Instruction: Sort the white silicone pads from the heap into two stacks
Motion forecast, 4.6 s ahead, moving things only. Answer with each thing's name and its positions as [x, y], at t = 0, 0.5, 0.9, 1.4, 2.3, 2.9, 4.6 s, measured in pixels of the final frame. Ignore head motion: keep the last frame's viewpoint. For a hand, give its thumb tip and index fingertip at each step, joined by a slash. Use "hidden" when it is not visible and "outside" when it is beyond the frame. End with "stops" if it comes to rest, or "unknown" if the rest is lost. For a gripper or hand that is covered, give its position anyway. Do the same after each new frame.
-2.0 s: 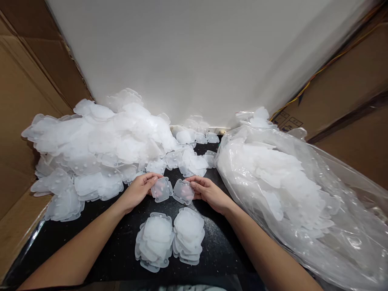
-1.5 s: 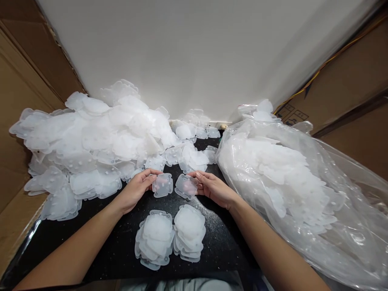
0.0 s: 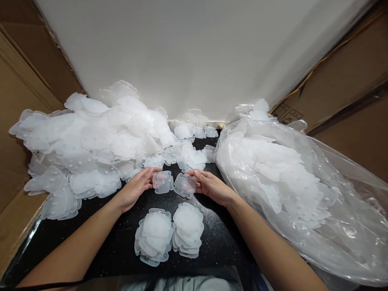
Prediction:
translucent white silicone pad: [162, 182] [163, 182] [163, 182] [162, 183] [162, 191] [164, 194] hidden
translucent white silicone pad: [185, 185] [185, 185] [186, 184] [191, 178] [188, 183] [192, 188] hidden
clear plastic bag of pads: [294, 190] [294, 190] [294, 190] [294, 190] [294, 190] [294, 190] [282, 178]
left hand: [155, 167]/[162, 171] [156, 166]/[163, 172] [156, 167]/[163, 172] [157, 182]/[163, 170] [159, 177]/[164, 178] [163, 186]/[167, 179] [267, 115]/[261, 112]
right hand: [194, 171]/[186, 176] [194, 171]/[187, 176] [196, 185]/[184, 173] [192, 175]/[189, 175] [197, 163]/[186, 171] [190, 179]/[186, 176] [285, 125]/[283, 118]

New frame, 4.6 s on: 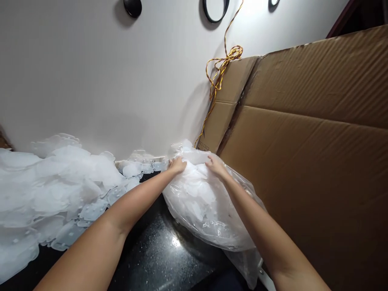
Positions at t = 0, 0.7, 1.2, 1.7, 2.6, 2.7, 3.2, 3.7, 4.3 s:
right hand: [203, 161]/[203, 157] [197, 162]/[200, 141] [196, 185]/[191, 179] unknown

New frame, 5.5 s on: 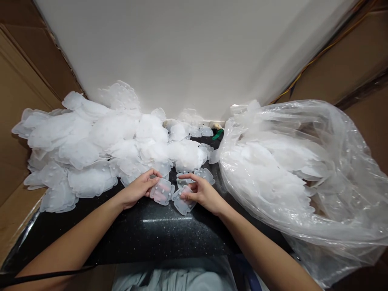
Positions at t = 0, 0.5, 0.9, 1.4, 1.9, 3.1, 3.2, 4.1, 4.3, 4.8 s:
translucent white silicone pad: [161, 191] [162, 191] [162, 183] [153, 207] [153, 207] [153, 207] [148, 216] [158, 221] stops
translucent white silicone pad: [184, 200] [184, 196] [183, 187] [182, 206] [182, 206] [181, 212] [181, 225] stops
left hand: [165, 176]/[160, 180] [163, 174]/[164, 179] [160, 187]/[164, 184] [153, 182]/[161, 182] [152, 172]/[157, 173] [159, 192]/[161, 196] [161, 201]/[158, 202] [154, 182]/[153, 186] [156, 178]/[156, 181] [156, 182]/[164, 171]
right hand: [179, 196]/[179, 180] [199, 203]/[182, 177] [200, 200]/[182, 189] [234, 248]/[225, 275] [191, 201]/[190, 192] [180, 202]/[178, 198] [181, 208]/[177, 204] [184, 177]/[189, 184] [187, 172]/[189, 177] [188, 176]/[187, 174]

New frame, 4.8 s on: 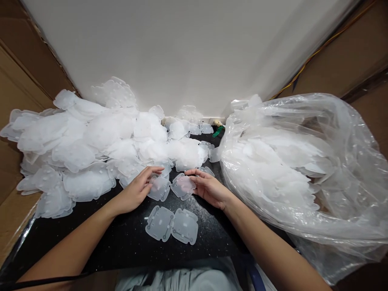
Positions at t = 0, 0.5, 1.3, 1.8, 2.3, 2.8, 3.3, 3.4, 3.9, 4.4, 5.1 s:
translucent white silicone pad: [158, 188] [158, 190] [158, 185] [158, 187] [156, 186] [156, 187] [160, 221] stops
translucent white silicone pad: [183, 186] [187, 180] [175, 196] [181, 191] [180, 190] [185, 226] stops
translucent white silicone pad: [207, 171] [207, 171] [207, 171] [207, 171] [207, 171] [207, 171] [203, 178] [200, 182] [181, 188] [182, 187] [183, 221]
translucent white silicone pad: hidden hidden hidden hidden hidden hidden hidden [152, 172] [150, 166] [158, 185] [158, 176]
left hand: [155, 184]/[163, 171] [155, 180]/[158, 169] [154, 183]/[162, 169] [152, 184]/[154, 189] [152, 169]/[157, 171] [152, 170]/[157, 169] [159, 188]/[161, 187] [155, 177]/[156, 173] [152, 169]/[144, 172] [157, 172]/[159, 173] [157, 180]/[160, 174]
right hand: [189, 177]/[188, 174] [194, 175]/[191, 175] [176, 201]/[175, 186] [185, 183]/[185, 180] [186, 182]/[185, 180] [186, 201]/[184, 200] [199, 181]/[202, 171] [197, 181]/[199, 178] [187, 177]/[186, 176] [189, 176]/[186, 175] [197, 168]/[195, 174]

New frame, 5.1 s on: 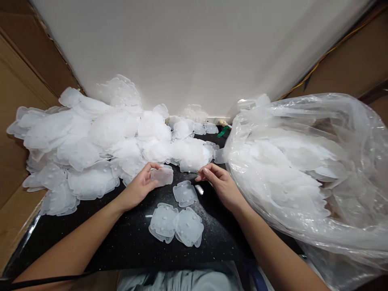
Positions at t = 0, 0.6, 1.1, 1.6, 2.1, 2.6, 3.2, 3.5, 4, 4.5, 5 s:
translucent white silicone pad: [162, 175] [170, 194] [165, 233] stops
translucent white silicone pad: [164, 175] [164, 175] [164, 175] [164, 184] [161, 183] [162, 182] [162, 179] [167, 185] stops
translucent white silicone pad: hidden hidden hidden [188, 175] [184, 180] [190, 169] [188, 183] [188, 183] [185, 181] [297, 100] hidden
left hand: [161, 180]/[164, 173] [156, 177]/[164, 173] [158, 184]/[161, 187] [161, 189]/[165, 185] [162, 180]/[164, 168] [153, 163]/[161, 167] [154, 164]/[162, 167] [157, 171]/[165, 186] [155, 166]/[159, 170] [158, 174]/[160, 176] [157, 176]/[161, 178]
right hand: [202, 168]/[200, 175] [179, 195]/[178, 186] [180, 204]/[179, 202] [186, 177]/[189, 177] [190, 178]/[185, 176] [197, 174]/[190, 170] [201, 172]/[198, 171] [200, 174]/[197, 173] [194, 188]/[190, 188] [279, 107]/[287, 102] [204, 162]/[201, 154]

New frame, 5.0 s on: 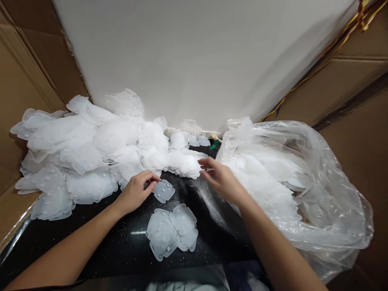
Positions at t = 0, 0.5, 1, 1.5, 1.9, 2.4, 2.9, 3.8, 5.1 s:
translucent white silicone pad: [164, 191] [166, 192] [155, 209] [161, 232] stops
translucent white silicone pad: hidden hidden [182, 187] [179, 189] [169, 190] [163, 189] stops
translucent white silicone pad: hidden hidden hidden hidden [185, 187] [187, 189] [184, 189] [185, 190] [200, 202]
left hand: [158, 181]/[161, 183] [163, 203]/[171, 195] [164, 209]/[163, 211] [167, 203]/[175, 199] [164, 202]/[169, 196] [161, 182]/[154, 186] [158, 171]/[163, 177] [157, 171]/[164, 178] [162, 190]/[165, 180]
right hand: [201, 170]/[198, 163] [193, 169]/[187, 166] [188, 190]/[187, 188] [185, 191]/[185, 186] [192, 192]/[191, 186] [190, 181]/[192, 185] [190, 180]/[186, 179] [191, 185]/[188, 180] [191, 197]/[191, 194]

